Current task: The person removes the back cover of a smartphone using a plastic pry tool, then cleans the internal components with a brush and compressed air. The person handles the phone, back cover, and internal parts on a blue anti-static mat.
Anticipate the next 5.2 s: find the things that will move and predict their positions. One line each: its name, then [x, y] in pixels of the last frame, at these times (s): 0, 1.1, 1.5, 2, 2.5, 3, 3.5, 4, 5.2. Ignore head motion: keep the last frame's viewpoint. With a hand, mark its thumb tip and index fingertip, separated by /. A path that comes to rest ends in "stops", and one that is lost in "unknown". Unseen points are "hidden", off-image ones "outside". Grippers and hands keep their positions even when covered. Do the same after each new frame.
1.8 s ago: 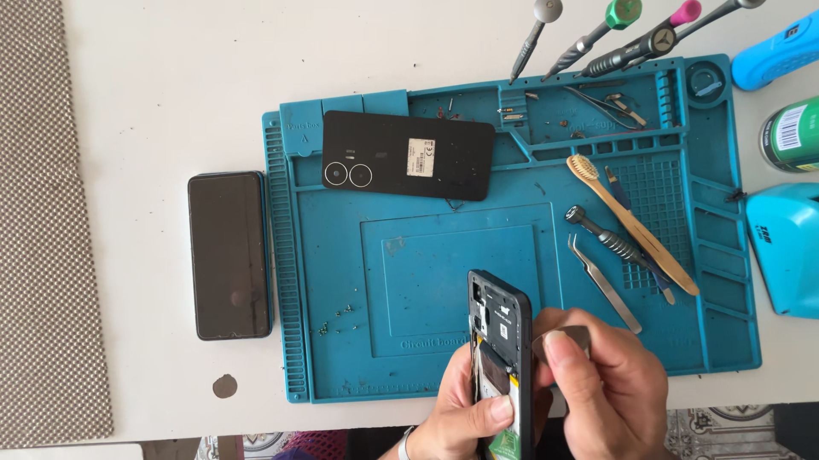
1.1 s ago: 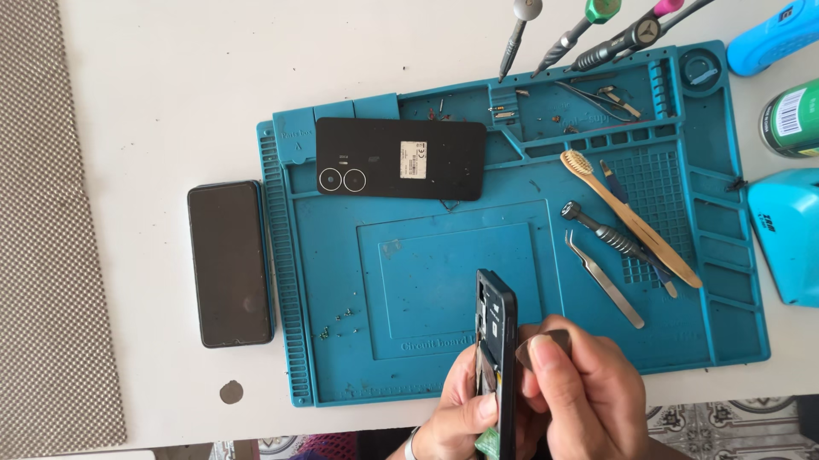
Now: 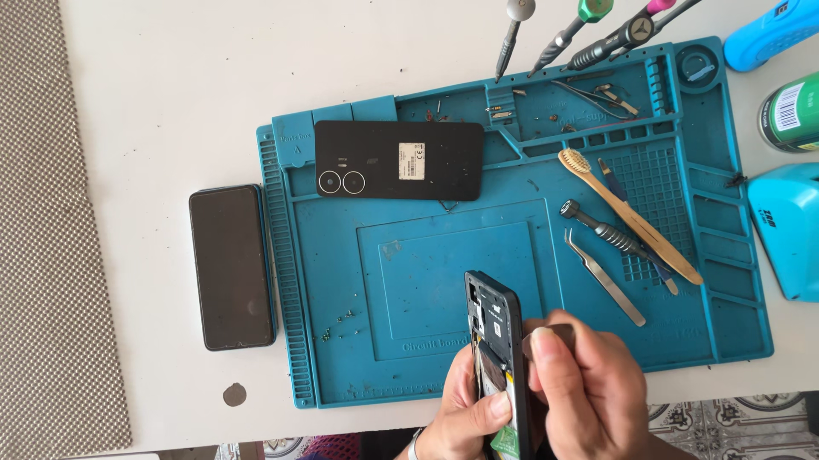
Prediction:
opened smartphone body with battery: [498, 377] [498, 381] [498, 382] [503, 386] [505, 389] [520, 395] [516, 392] stops
black phone midframe: [502, 373] [501, 377] [501, 378] [505, 382] [508, 385] [522, 391] [518, 389] [510, 384] [515, 382]
triangular pry pick: [548, 340] [546, 348] [548, 360] [549, 367] [554, 368] [575, 342] [572, 337] [576, 351] hidden
left hand: [507, 400]/[525, 359] [521, 415]/[531, 375] [517, 415]/[525, 368] [517, 437]/[539, 411] [509, 440]/[543, 401] [531, 448]/[558, 393] [525, 437]/[550, 384] [523, 426]/[538, 381] [539, 413]/[541, 364]
right hand: [549, 343]/[540, 376] [550, 354]/[545, 392] [544, 369]/[527, 389] [558, 367]/[539, 402] [557, 364]/[544, 399] [590, 338]/[579, 386] [583, 330]/[570, 375] [584, 343]/[574, 383] [603, 309]/[579, 353]

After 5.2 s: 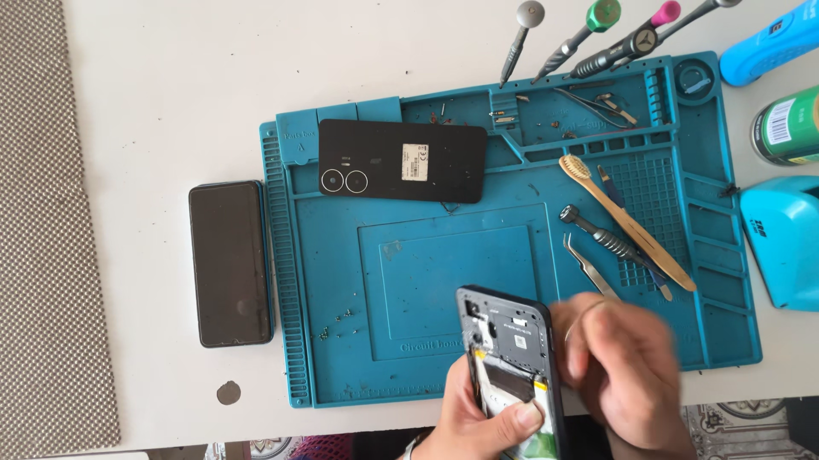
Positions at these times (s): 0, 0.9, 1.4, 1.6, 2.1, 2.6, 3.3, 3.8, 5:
opened smartphone body with battery: [512, 386] [396, 382] [401, 378] [396, 381] [389, 387] [349, 382] [299, 434] [431, 340] [459, 339]
black phone midframe: [512, 381] hidden hidden hidden hidden hidden hidden [437, 331] [506, 292]
black SIM tray: hidden hidden hidden hidden [473, 426] [486, 382] [344, 263] stops
left hand: [536, 411]/[538, 364] [403, 372]/[386, 406] [405, 375]/[389, 406] [407, 381]/[389, 418] [392, 381]/[365, 427] [360, 390]/[340, 423] [359, 397]/[304, 398] [446, 345]/[436, 289] [421, 369]/[405, 252]
right hand: [599, 309]/[576, 352] [498, 408]/[501, 407] [490, 438]/[495, 437] [495, 443]/[498, 442] [487, 428]/[492, 423] [511, 373]/[533, 393] [363, 262]/[413, 261] [494, 333]/[496, 305] [555, 270]/[542, 252]

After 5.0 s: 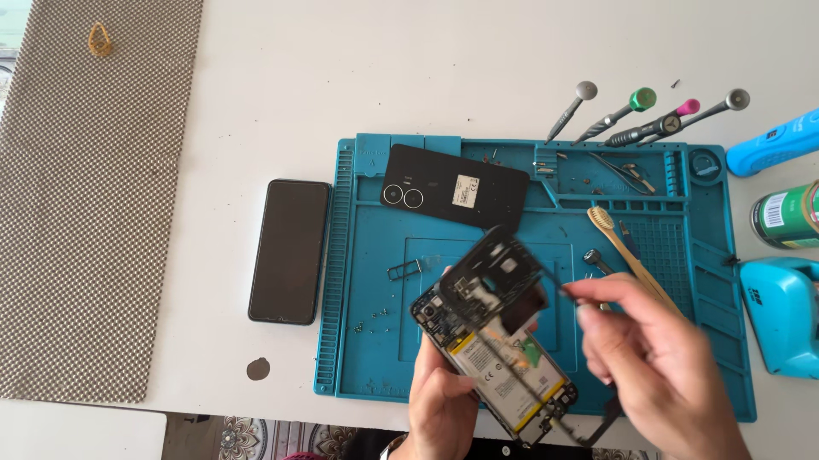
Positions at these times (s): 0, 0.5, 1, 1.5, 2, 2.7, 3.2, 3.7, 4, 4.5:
opened smartphone body with battery: [495, 362] [381, 403] [357, 408] [441, 390] [476, 393] [525, 405] [471, 385] [435, 365] [471, 368] [517, 335]
black phone midframe: [535, 332] [497, 285] [478, 290] [489, 191] [498, 191] stops
triangular pry pick: [539, 300] [539, 300] [539, 300] [539, 300] [539, 300] [539, 300] [539, 300] [544, 295] [573, 274] [573, 274]
left hand: [461, 380]/[453, 278] [323, 402]/[327, 308] [300, 416]/[314, 315] [345, 353]/[404, 281] [392, 337]/[472, 291] [457, 348]/[525, 310] [455, 373]/[449, 313] [392, 375]/[365, 290] [448, 387]/[407, 308] [486, 379]/[453, 283]
right hand: [587, 316]/[575, 300] [497, 323]/[497, 298] [478, 329]/[481, 320] [501, 236]/[506, 228] [514, 376]/[514, 324] [569, 380]/[577, 360] [515, 399]/[519, 344] [540, 318]/[546, 295] [495, 421]/[501, 321] [532, 390]/[546, 299]

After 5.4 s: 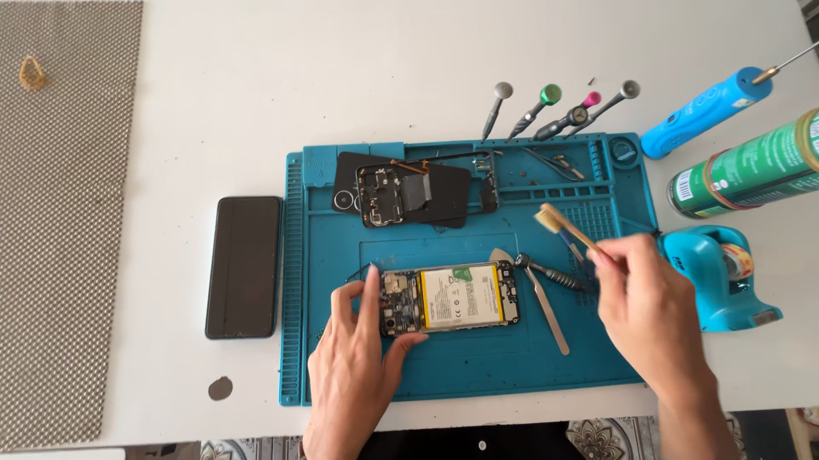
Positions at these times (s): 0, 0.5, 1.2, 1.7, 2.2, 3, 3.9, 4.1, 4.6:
bamboo toothbrush: [591, 245] [602, 367] [488, 405] [343, 386] [331, 362] [347, 371] stops
green spray can: [755, 172] [755, 172] [755, 172] [803, 160] [689, 233] [526, 337] [525, 343] [517, 338] [523, 378]
left hand: [422, 333]/[367, 267] [423, 334]/[371, 269] [485, 400]/[489, 374] [363, 374]/[362, 394] [333, 345]/[347, 359] [345, 354]/[365, 369] [345, 353]/[367, 362] stops
right hand: [593, 254]/[608, 253] [609, 386]/[576, 353] [528, 422]/[523, 410] [793, 170]/outside [609, 214]/[689, 144] [502, 376]/[483, 286] [501, 375]/[487, 293] [484, 364]/[474, 284] [502, 411]/[476, 323]

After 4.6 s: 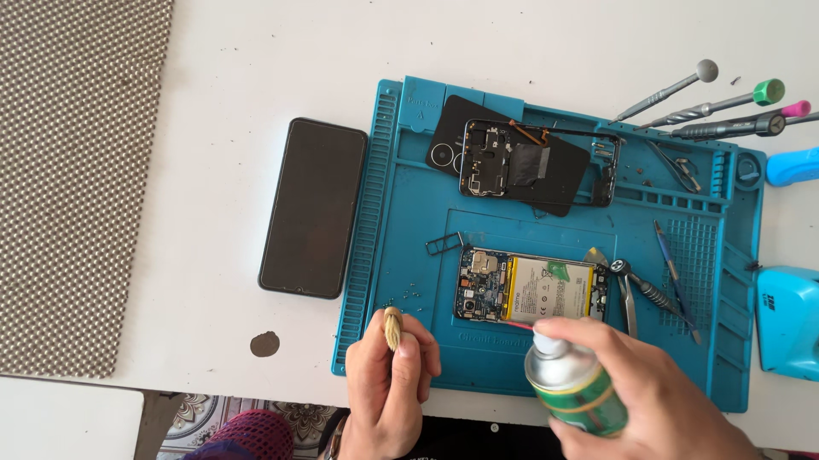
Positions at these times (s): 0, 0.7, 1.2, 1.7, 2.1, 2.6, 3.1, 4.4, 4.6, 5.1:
bamboo toothbrush: [395, 348] [396, 371] [401, 362] [399, 366] [404, 365] [410, 363] [408, 364] [398, 359] [397, 353] [411, 350]
green spray can: [578, 394] outside outside outside outside outside outside outside outside outside
left hand: [405, 331]/[427, 343] [396, 327]/[415, 340] [400, 329]/[420, 338] [394, 331]/[416, 342] [402, 332]/[421, 345] [408, 329]/[425, 339] [406, 326]/[427, 336] [392, 324]/[411, 328] [384, 321]/[409, 319] [399, 316]/[429, 319]
right hand: [556, 426]/[546, 328] outside/[749, 428] outside [716, 454]/outside [670, 433]/[778, 413] [581, 457]/outside [577, 437]/[673, 426] outside outside outside

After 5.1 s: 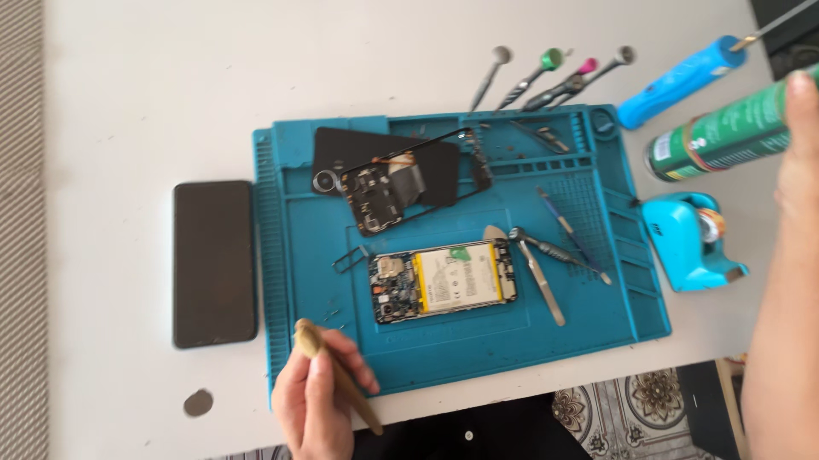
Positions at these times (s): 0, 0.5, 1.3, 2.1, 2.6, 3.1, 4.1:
bamboo toothbrush: [338, 377] [403, 421] [412, 378] [387, 391] [375, 380] [374, 378] [447, 384]
green spray can: [736, 132] [776, 124] stops
curved silver tweezers: [543, 284] [543, 284] [543, 284] [562, 302] stops
dark gray ribbed screwdriver: [552, 252] [552, 252] [552, 252] [552, 252] [565, 259] [617, 206] hidden
thin blue spudger: [573, 235] [573, 235] [573, 235] [573, 235] [573, 235] [586, 240] [397, 209]
left hand: [317, 350]/[348, 342] [402, 417]/[409, 412] [403, 374]/[397, 375] [404, 380]/[400, 395] [389, 369]/[391, 384] [385, 376]/[387, 383] [452, 378]/[433, 383]

